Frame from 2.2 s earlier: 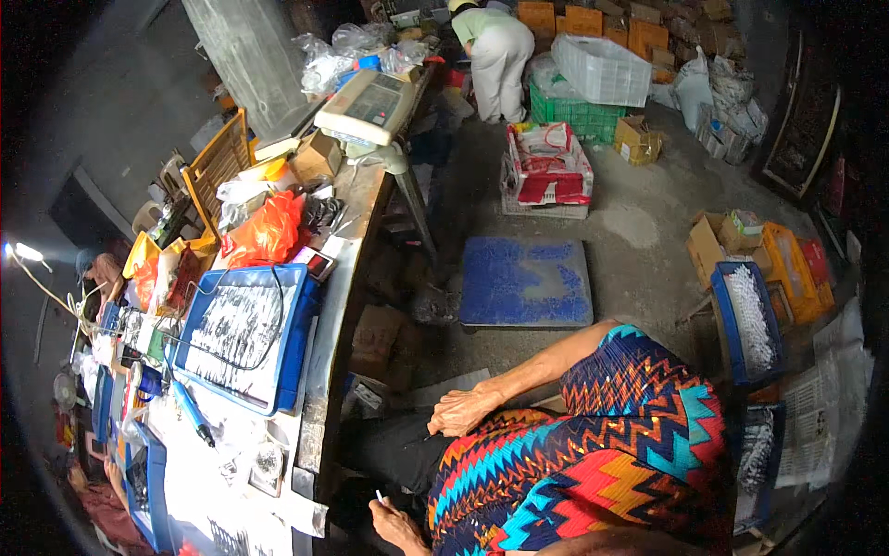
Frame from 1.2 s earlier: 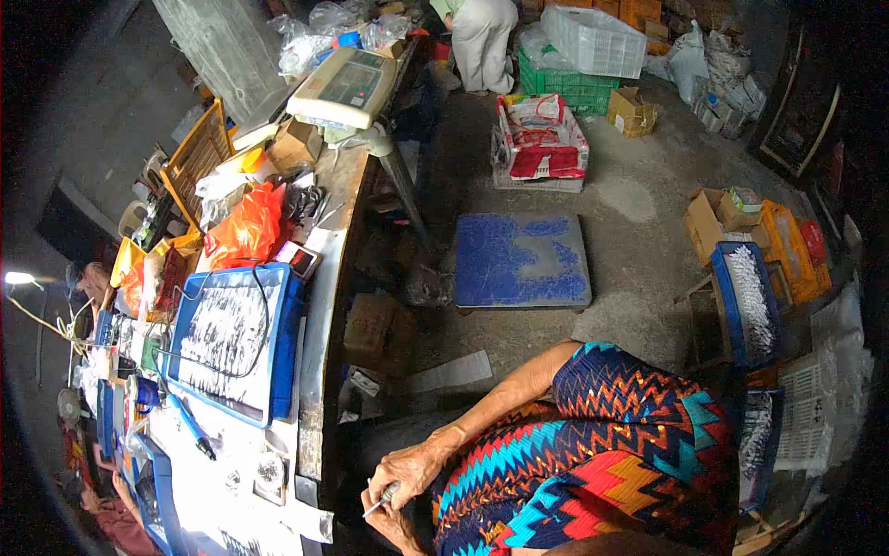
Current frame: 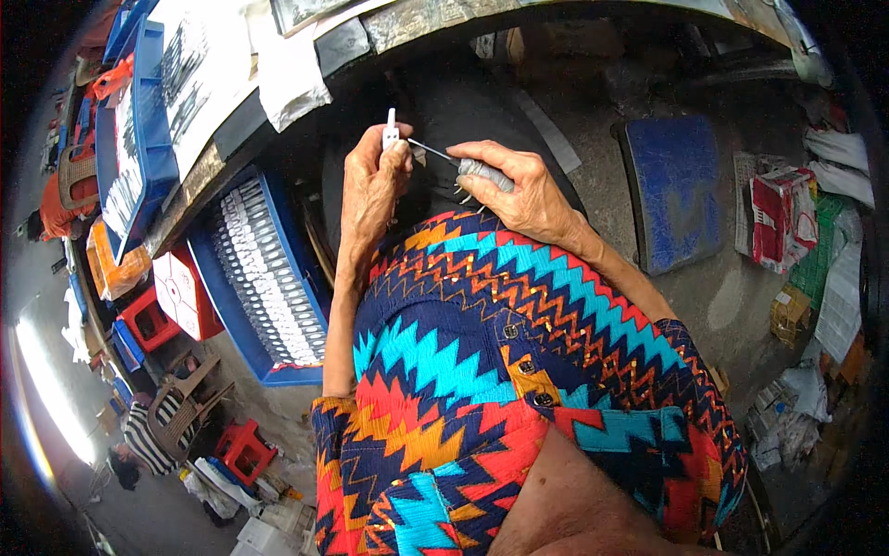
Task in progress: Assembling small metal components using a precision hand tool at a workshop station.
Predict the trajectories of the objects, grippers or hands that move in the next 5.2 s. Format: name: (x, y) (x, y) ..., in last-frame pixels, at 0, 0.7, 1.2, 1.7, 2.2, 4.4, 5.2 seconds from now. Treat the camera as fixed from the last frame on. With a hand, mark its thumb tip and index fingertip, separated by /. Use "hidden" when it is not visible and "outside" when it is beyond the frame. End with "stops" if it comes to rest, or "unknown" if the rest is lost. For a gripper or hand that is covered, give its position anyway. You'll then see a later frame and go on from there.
small screwdriver with gray wrapped handle: (467, 165) (470, 164) (460, 162) (445, 159) (436, 169) (403, 174) (407, 162)
white-tipped metal component: (390, 133) (404, 133) (408, 127) (418, 134) (416, 144) (378, 151) (379, 142)
left hand: (404, 143)/(412, 137) (414, 144)/(419, 143) (413, 140)/(410, 131) (419, 148)/(409, 150) (420, 157)/(407, 157) (380, 166)/(369, 169) (384, 158)/(371, 154)
right hand: (465, 184)/(456, 156) (465, 182)/(459, 153) (466, 181)/(459, 147) (479, 184)/(459, 157) (466, 193)/(449, 168) (415, 202)/(407, 179) (412, 185)/(405, 177)

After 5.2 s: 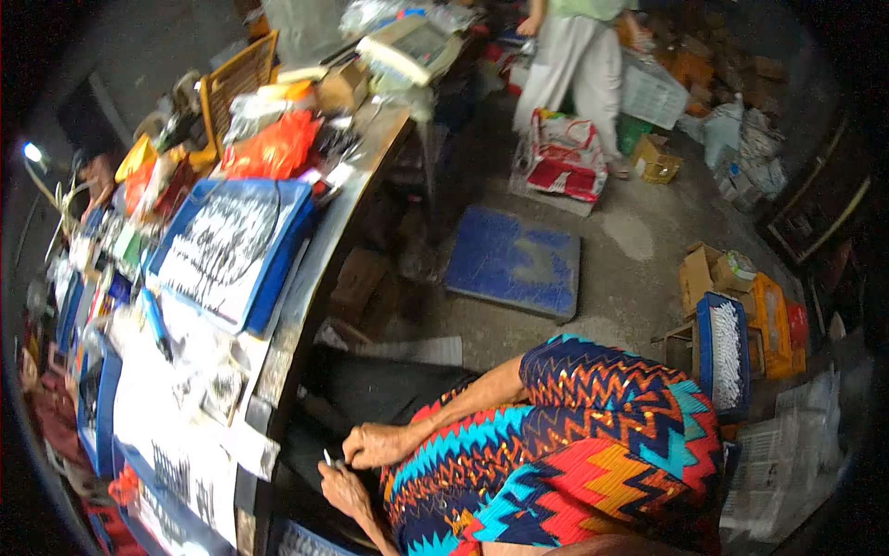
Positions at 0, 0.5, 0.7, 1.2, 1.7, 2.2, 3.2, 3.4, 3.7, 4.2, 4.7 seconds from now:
small screwdriver with gray wrapped handle: (344, 459) (355, 446) (350, 459) (357, 460) (377, 453) (358, 458) (361, 457) (346, 460) (347, 462) (353, 460) (377, 452)
right hand: (359, 467)/(353, 467) (364, 456)/(355, 453) (370, 461)/(355, 454) (369, 461)/(360, 456) (359, 455)/(356, 460) (363, 460)/(358, 461) (370, 460)/(352, 455) (374, 458)/(351, 455) (374, 462)/(354, 457) (371, 461)/(358, 457) (362, 464)/(355, 458)

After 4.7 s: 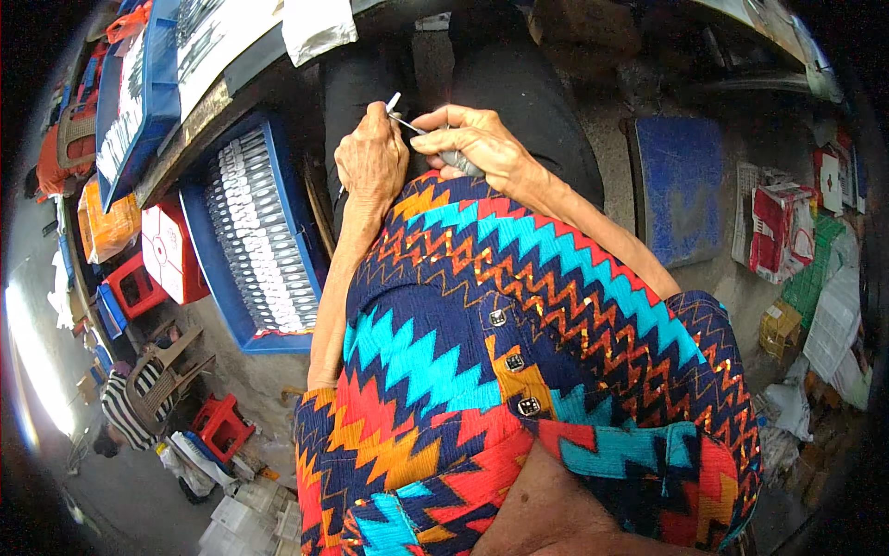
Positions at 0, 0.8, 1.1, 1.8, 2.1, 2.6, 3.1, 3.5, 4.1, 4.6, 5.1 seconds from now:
small screwdriver with gray wrapped handle: (444, 152) (459, 141) (443, 145) (451, 141) (462, 157) (463, 159) (462, 161) (468, 160) (458, 162) (461, 165) (467, 158)
white-tipped metal component: (392, 106) (391, 105) (301, 133) (251, 244) (261, 254) (273, 259) hidden hidden hidden hidden hidden
left hand: (392, 119)/(383, 114) (393, 116)/(381, 119) (306, 142)/(300, 137) (243, 244)/(238, 246) (246, 253)/(248, 252) (256, 252)/(259, 250) (266, 252)/(262, 252) (261, 254)/(255, 255) (182, 58)/(181, 50) (203, 42)/(201, 38) (201, 44)/(178, 33)
right hand: (417, 144)/(414, 130) (453, 144)/(441, 134) (450, 155)/(442, 142) (456, 155)/(456, 145) (462, 170)/(463, 164) (462, 173)/(465, 166) (463, 174)/(467, 168) (465, 179)/(471, 172) (464, 168)/(459, 166) (465, 171)/(464, 170) (474, 165)/(477, 170)

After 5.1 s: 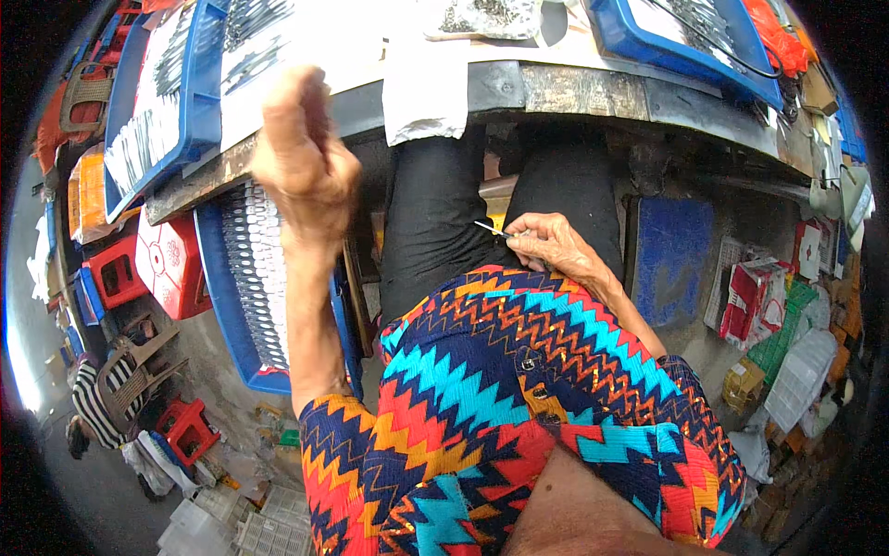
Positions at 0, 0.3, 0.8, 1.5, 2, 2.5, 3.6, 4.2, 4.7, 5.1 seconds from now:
small screwdriver with gray wrapped handle: (504, 235) (502, 232) (533, 212) (506, 166) (496, 160) (490, 157) (479, 158) (503, 173) (495, 165) (496, 169)
left hand: (324, 88)/(309, 68) (432, 144)/(430, 134) (434, 136)/(444, 139) (437, 141)/(447, 149) (440, 141)/(436, 146) (444, 153)/(433, 143) (428, 148)/(423, 145) (436, 154)/(427, 144) (429, 142)/(422, 138) (432, 134)/(428, 133)
right hand: (511, 243)/(509, 245) (510, 240)/(507, 242) (536, 229)/(522, 212) (502, 179)/(491, 163) (504, 180)/(497, 149) (515, 196)/(494, 160) (493, 186)/(486, 158) (500, 187)/(496, 172) (493, 178)/(481, 165) (488, 182)/(479, 160)

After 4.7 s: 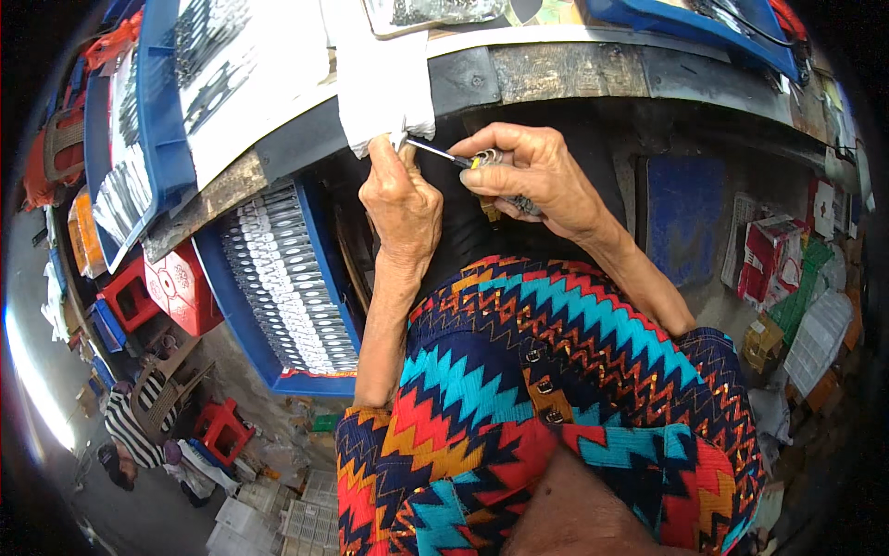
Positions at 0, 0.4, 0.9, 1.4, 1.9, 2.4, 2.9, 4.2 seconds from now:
small screwdriver with gray wrapped handle: (475, 164) (477, 167) (479, 163) (459, 161) (459, 157) (456, 164) (478, 171) (485, 168)
right hand: (473, 180)/(462, 163) (469, 183)/(459, 158) (472, 185)/(462, 157) (477, 187)/(463, 154) (482, 193)/(465, 153) (486, 197)/(460, 162) (480, 190)/(461, 167) (479, 173)/(465, 155)

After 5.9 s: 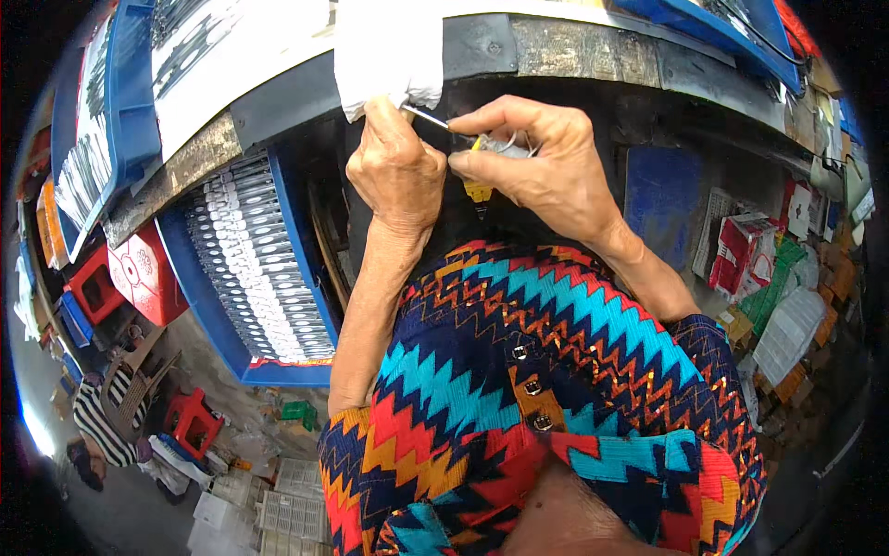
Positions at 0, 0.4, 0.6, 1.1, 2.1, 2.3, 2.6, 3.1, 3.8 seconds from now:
small screwdriver with gray wrapped handle: (478, 143) (476, 139) (479, 141) (478, 145) (459, 131) (457, 129) (475, 148) (486, 145) (484, 169)
right hand: (465, 158)/(459, 134) (465, 167)/(457, 139) (471, 162)/(458, 133) (472, 159)/(459, 128) (477, 162)/(462, 131) (475, 163)/(460, 132) (478, 166)/(464, 134) (476, 165)/(461, 137) (480, 191)/(465, 159)

